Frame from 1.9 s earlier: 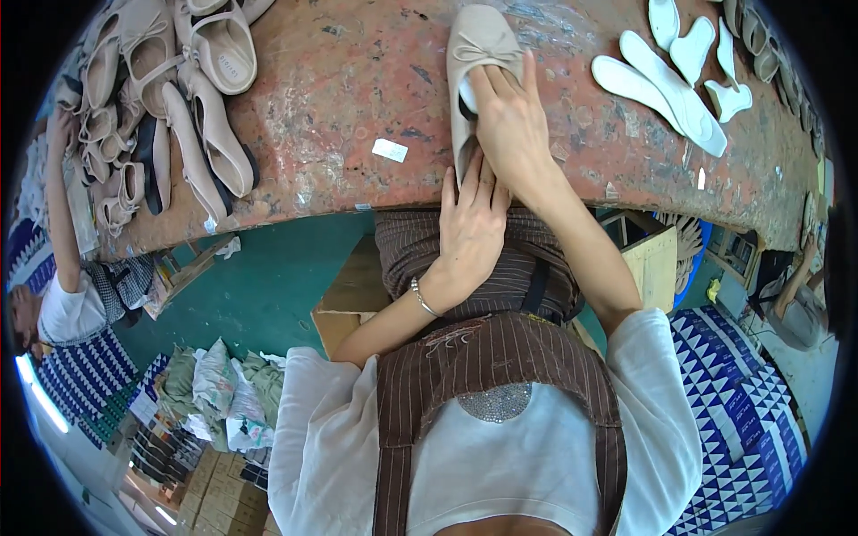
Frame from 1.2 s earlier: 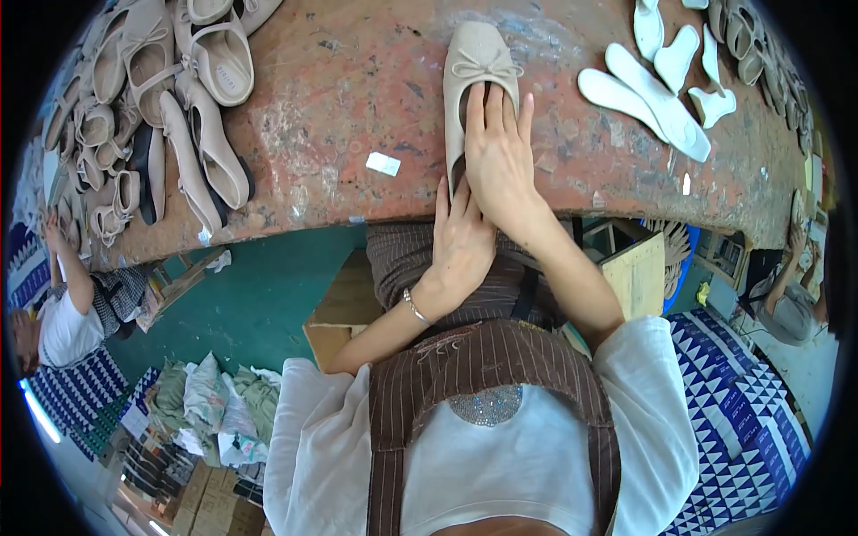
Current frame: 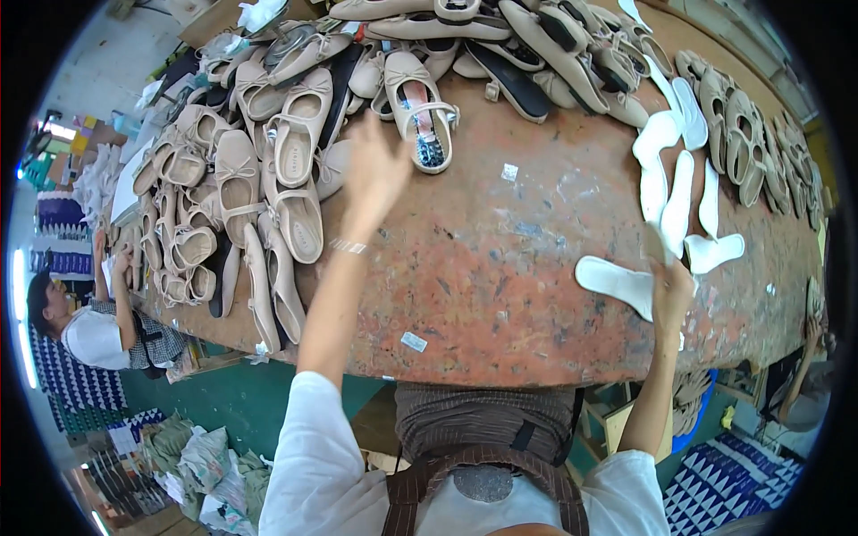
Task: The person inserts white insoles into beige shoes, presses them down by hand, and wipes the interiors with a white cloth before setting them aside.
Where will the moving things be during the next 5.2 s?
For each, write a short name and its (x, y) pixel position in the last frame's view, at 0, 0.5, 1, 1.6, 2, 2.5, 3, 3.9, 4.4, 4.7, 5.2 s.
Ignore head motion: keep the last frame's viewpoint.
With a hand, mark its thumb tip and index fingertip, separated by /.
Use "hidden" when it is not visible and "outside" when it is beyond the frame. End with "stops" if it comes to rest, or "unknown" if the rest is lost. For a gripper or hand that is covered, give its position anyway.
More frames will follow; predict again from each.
beige ballet shoe with bow and strap: (417, 110) (462, 316) (451, 329) (445, 332) (446, 330) (450, 332) (476, 316) (474, 306) (468, 297) (335, 228) hidden
beige ballet shoe with bow and strap: hidden hidden hidden hidden hidden hidden hidden hidden hidden (407, 89) (413, 69)
white insole with beige top: (661, 255) (611, 313) (505, 324) (470, 331) (464, 331) (463, 331) (474, 321) (471, 307) hidden hidden hidden
white insole with beige top: (621, 284) (621, 284) (621, 284) (621, 284) (621, 284) (621, 284) (621, 284) (621, 284) (621, 284) (627, 288) (649, 281)
left hand: (392, 142)/(358, 116) (406, 299)/(412, 285) (422, 351)/(378, 318) (430, 354)/(387, 322) (406, 330)/(390, 326) (392, 316)/(391, 322) (477, 381)/(460, 390) (490, 390)/(492, 362) (497, 376)/(489, 354) (349, 314)/(336, 310) (412, 107)/(397, 93)
right hand: (657, 262)/(660, 249) (612, 312)/(602, 293) (479, 344)/(464, 334) (463, 346)/(450, 339) (443, 345)/(434, 343) (457, 357)/(445, 343) (489, 285)/(492, 256) (478, 332)/(481, 302) (469, 298)/(471, 294) (605, 300)/(606, 264) (655, 290)/(662, 269)

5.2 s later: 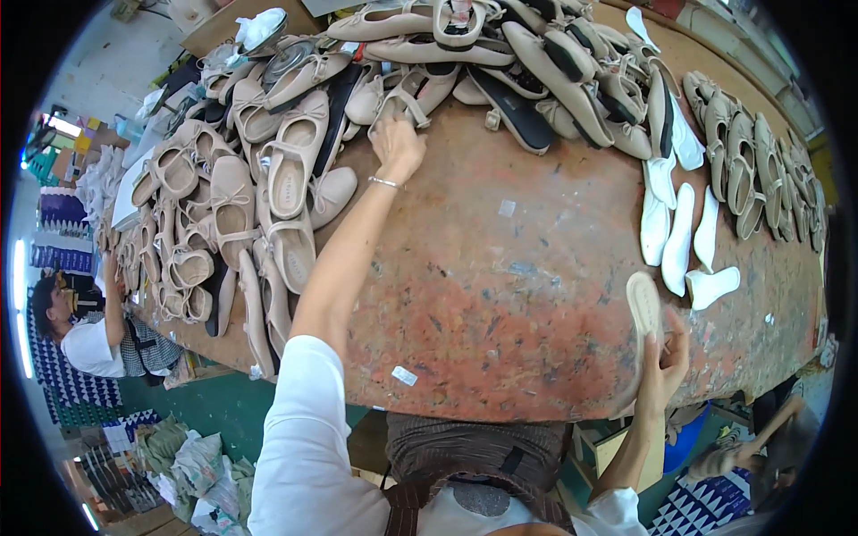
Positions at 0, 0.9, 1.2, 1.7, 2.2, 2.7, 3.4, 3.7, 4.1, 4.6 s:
beige ballet shoe with bow and strap: (417, 96) (452, 370) (447, 370) (443, 366) (446, 371) (464, 363) (477, 342) (478, 340) (477, 342) (472, 334)
white insole with beige top: (645, 328) (530, 379) (470, 373) (465, 369) (467, 375) (468, 360) (470, 345) (471, 343) (474, 338) hidden
left hand: (416, 134)/(401, 118) (403, 373)/(376, 347) (419, 387)/(382, 345) (406, 357)/(390, 348) (391, 344)/(389, 348) (432, 391)/(423, 396) (493, 408)/(494, 376) (493, 407)/(492, 381) (492, 410)/(491, 385) (486, 406)/(484, 386)
right hand: (651, 336)/(661, 314) (513, 391)/(501, 381) (452, 381)/(442, 374) (445, 379)/(432, 374) (434, 391)/(423, 377) (488, 323)/(499, 290) (478, 362)/(477, 327) (479, 345)/(482, 321) (473, 362)/(478, 343) (466, 326)/(470, 323)

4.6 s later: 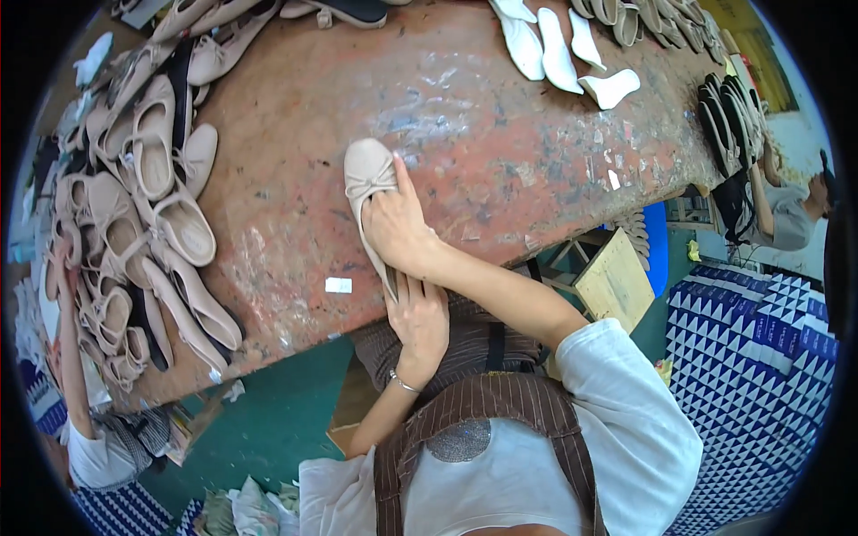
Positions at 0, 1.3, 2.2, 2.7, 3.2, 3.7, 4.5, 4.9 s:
beige ballet shoe with bow and strap: hidden (365, 111) (362, 258) (357, 256) (361, 257) (356, 236) (370, 215) (371, 208)
white insole with beige top: (523, 47) (543, 160) (379, 248) (372, 251) (377, 253) (351, 233) (353, 212) hidden
left hand: (434, 283)/(420, 263) (326, 146)/(316, 97) (343, 293)/(286, 278) (326, 282)/(297, 280) (300, 276)/(301, 277) (343, 294)/(342, 305) (433, 286)/(417, 261) (428, 284)/(418, 260)
right hand: (371, 213)/(375, 210) (558, 153)/(515, 146) (375, 272)/(363, 267) (368, 277)/(364, 277) (358, 289)/(330, 288) (374, 207)/(355, 185) (374, 223)/(363, 206) (365, 216)/(357, 199)

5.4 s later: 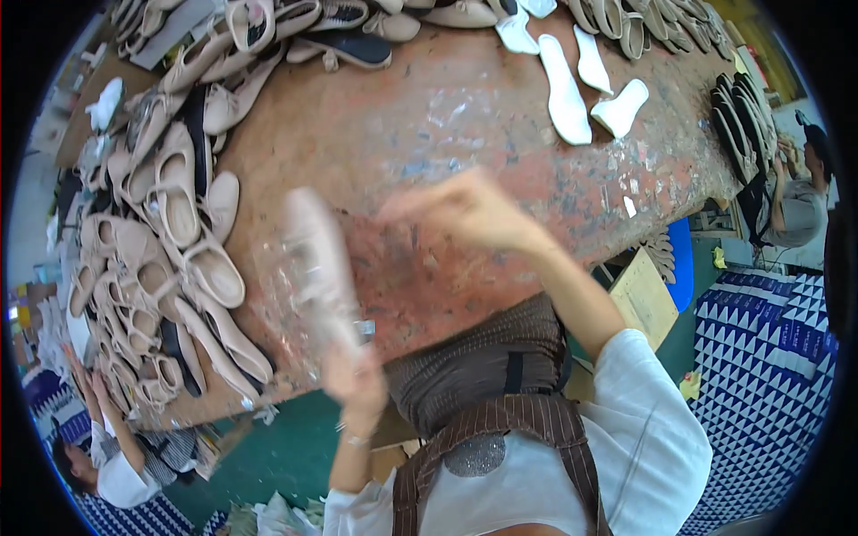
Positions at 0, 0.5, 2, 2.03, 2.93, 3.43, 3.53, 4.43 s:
beige ballet shoe with bow and strap: hidden hidden (411, 305) (410, 306) (413, 304) (431, 264) (424, 258) (427, 256)
white insole with beige top: (564, 91) (563, 113) (430, 302) (428, 302) (425, 303) (426, 278) (433, 305) (416, 256)
left hand: (361, 346)/(355, 344) (364, 13)/(349, 0) (393, 333)/(342, 309) (393, 332)/(343, 309) (350, 305)/(349, 309) (469, 330)/(451, 340) (491, 340)/(470, 312) (482, 328)/(473, 300)
right hand: (439, 205)/(409, 192) (559, 112)/(569, 97) (416, 325)/(406, 323) (414, 325)/(405, 324) (427, 333)/(415, 322) (428, 247)/(417, 231) (457, 303)/(449, 295) (437, 280)/(427, 247)

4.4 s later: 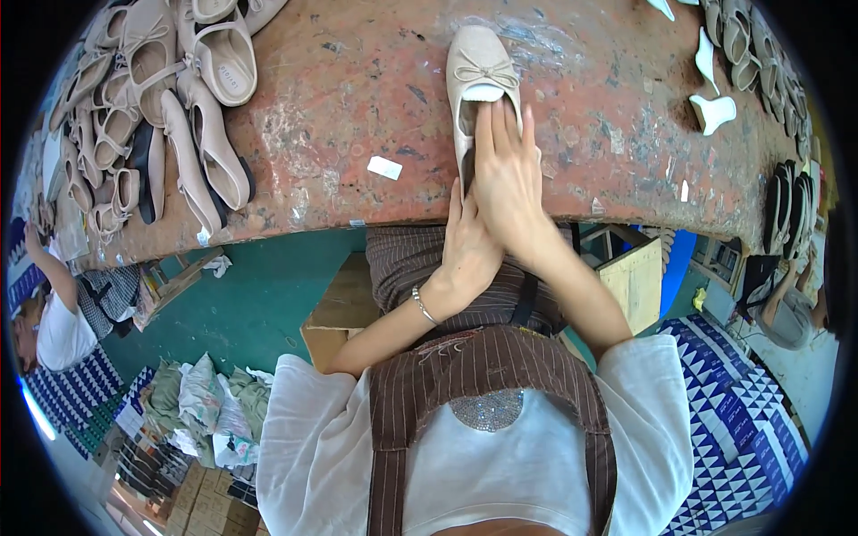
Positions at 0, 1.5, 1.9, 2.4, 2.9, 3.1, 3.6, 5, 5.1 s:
beige ballet shoe with bow and strap: hidden hidden outside (469, 151) (463, 152) (458, 149) (456, 153) (502, 119) (498, 118)
white insole with beige top: (713, 113) (708, 124) (717, 149) (560, 161) (486, 153) (482, 150) (482, 158) (493, 114) (493, 116)
right hand: (486, 147)/(492, 106) (689, 125)/(701, 128) (718, 159)/(711, 137) (564, 189)/(550, 169) (492, 174)/(471, 160) (486, 170)/(465, 157) (474, 183)/(452, 168) (505, 131)/(500, 108) (506, 139)/(504, 118)

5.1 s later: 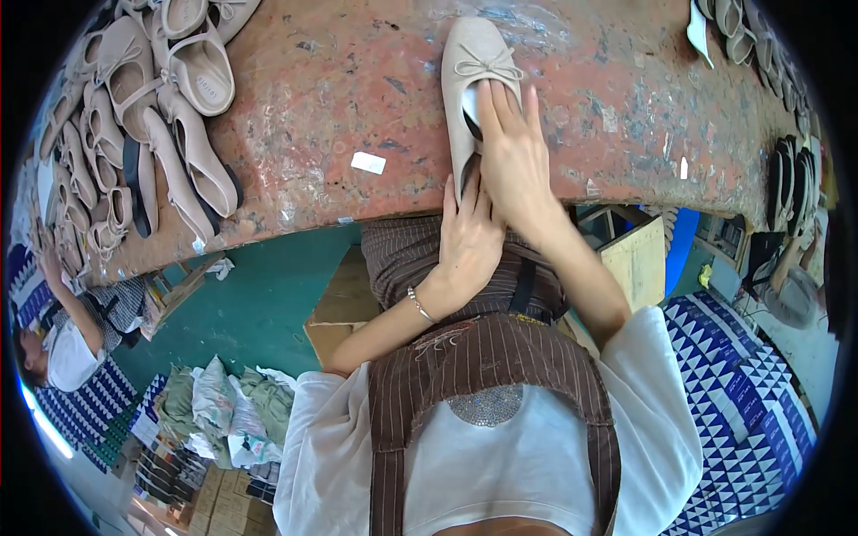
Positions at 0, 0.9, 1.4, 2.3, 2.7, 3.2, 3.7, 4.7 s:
beige ballet shoe with bow and strap: hidden hidden hidden (448, 137) (448, 140) (438, 138) (434, 141) (449, 112)
white insole with beige top: outside outside outside (698, 78) (586, 98) (478, 127) (467, 139) (459, 101)
right hand: (491, 127)/(486, 105) (464, 104)/(466, 112) (663, 16)/outside (714, 49)/(678, 21) (600, 130)/(583, 103) (456, 152)/(438, 138) (436, 161)/(422, 154) (487, 94)/(481, 65)

